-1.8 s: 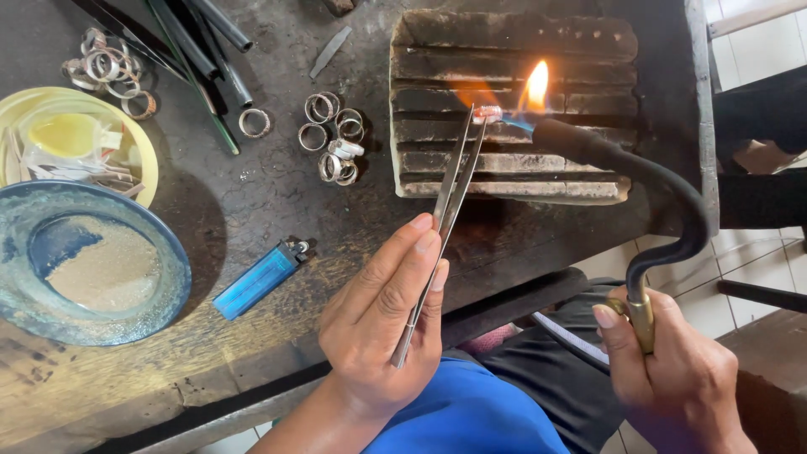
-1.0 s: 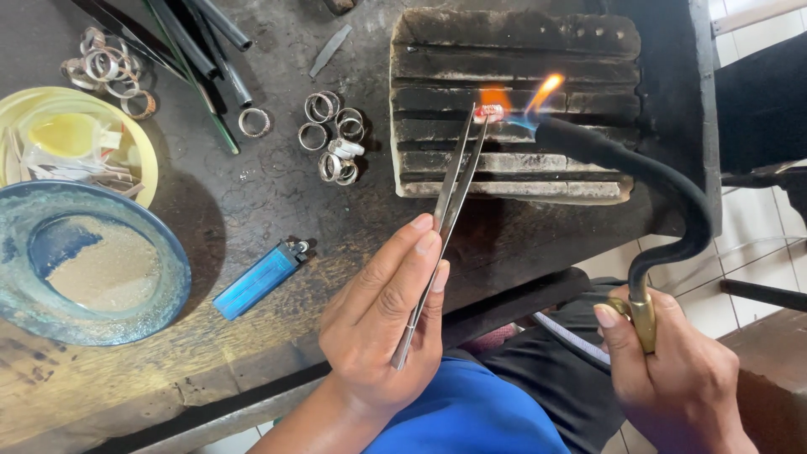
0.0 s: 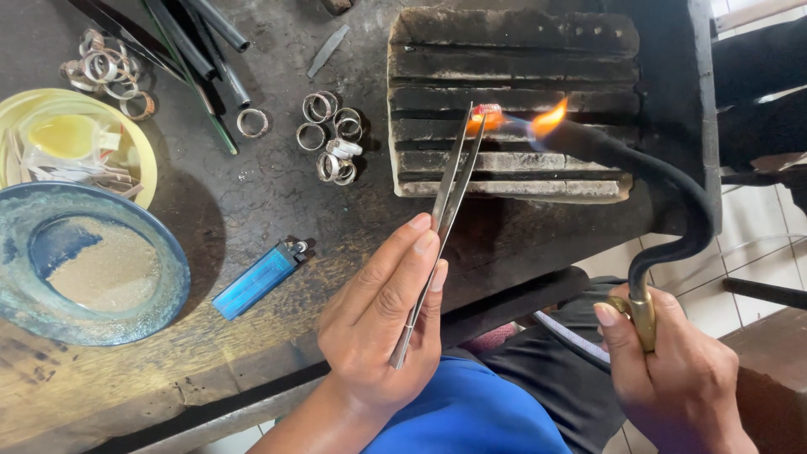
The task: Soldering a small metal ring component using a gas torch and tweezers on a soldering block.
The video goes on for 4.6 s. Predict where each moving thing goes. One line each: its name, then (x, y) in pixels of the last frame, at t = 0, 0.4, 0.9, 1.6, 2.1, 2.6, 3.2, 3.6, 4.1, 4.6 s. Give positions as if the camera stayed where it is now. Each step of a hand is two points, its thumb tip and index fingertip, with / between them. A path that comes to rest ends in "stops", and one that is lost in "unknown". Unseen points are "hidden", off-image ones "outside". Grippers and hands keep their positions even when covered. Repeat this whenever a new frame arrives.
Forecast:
gas torch with curved black neck and brass handle: (686, 193) (687, 192) (776, 189) (689, 192) (686, 192) (686, 192) (703, 192) (684, 192) stops
right hand: (613, 313)/(622, 295) (613, 311)/(623, 290) (630, 310)/(641, 293) (613, 313)/(619, 298) (613, 312)/(618, 296) stops

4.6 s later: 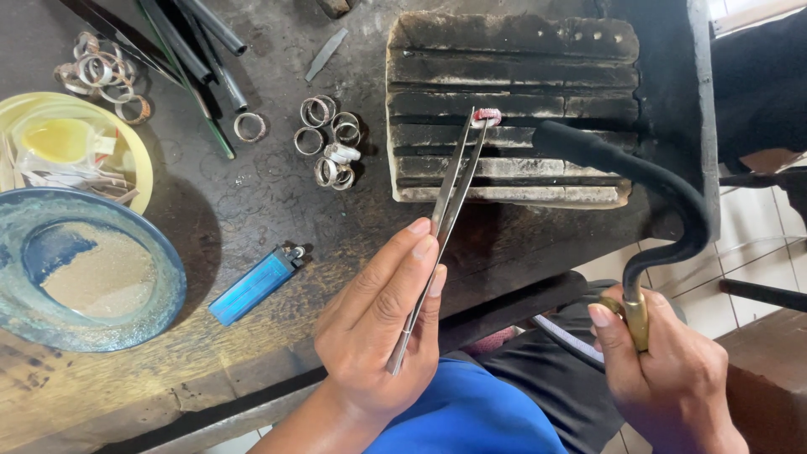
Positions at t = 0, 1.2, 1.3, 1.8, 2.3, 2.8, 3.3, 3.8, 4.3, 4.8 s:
long metal tweezers: (438, 238) (424, 242) (414, 241) (423, 240) (430, 240) (431, 234) stops
gas torch with curved black neck and brass handle: (682, 195) (685, 190) (679, 189) (726, 190) (679, 198) (675, 198) (673, 198) stops
left hand: (438, 268)/(432, 248) (419, 276)/(412, 250) (411, 272)/(404, 247) (416, 272)/(416, 252) (426, 271)/(426, 250) (427, 262)/(429, 245) stops
right hand: (605, 313)/(611, 299) (615, 307)/(619, 290) (614, 309)/(620, 292) (622, 306)/(627, 289) (607, 310)/(614, 298) (605, 312)/(611, 298) (604, 309)/(610, 295) (604, 311)/(613, 300) (601, 310)/(610, 292) (600, 309)/(608, 294)

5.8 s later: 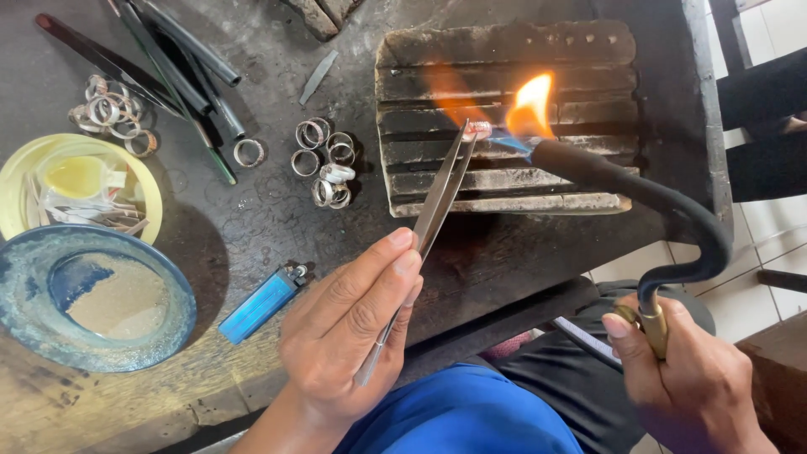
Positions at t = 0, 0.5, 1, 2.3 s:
long metal tweezers: (419, 251) (409, 253) (410, 278) (428, 260)
gas torch with curved black neck and brass handle: (701, 219) (792, 204) (760, 217) (683, 212)
left hand: (416, 282)/(414, 263) (407, 283)/(403, 264) (412, 310)/(400, 291) (431, 296)/(423, 272)
right hand: (619, 323)/(629, 308) (645, 321)/(639, 335) (632, 322)/(642, 303) (614, 326)/(625, 308)

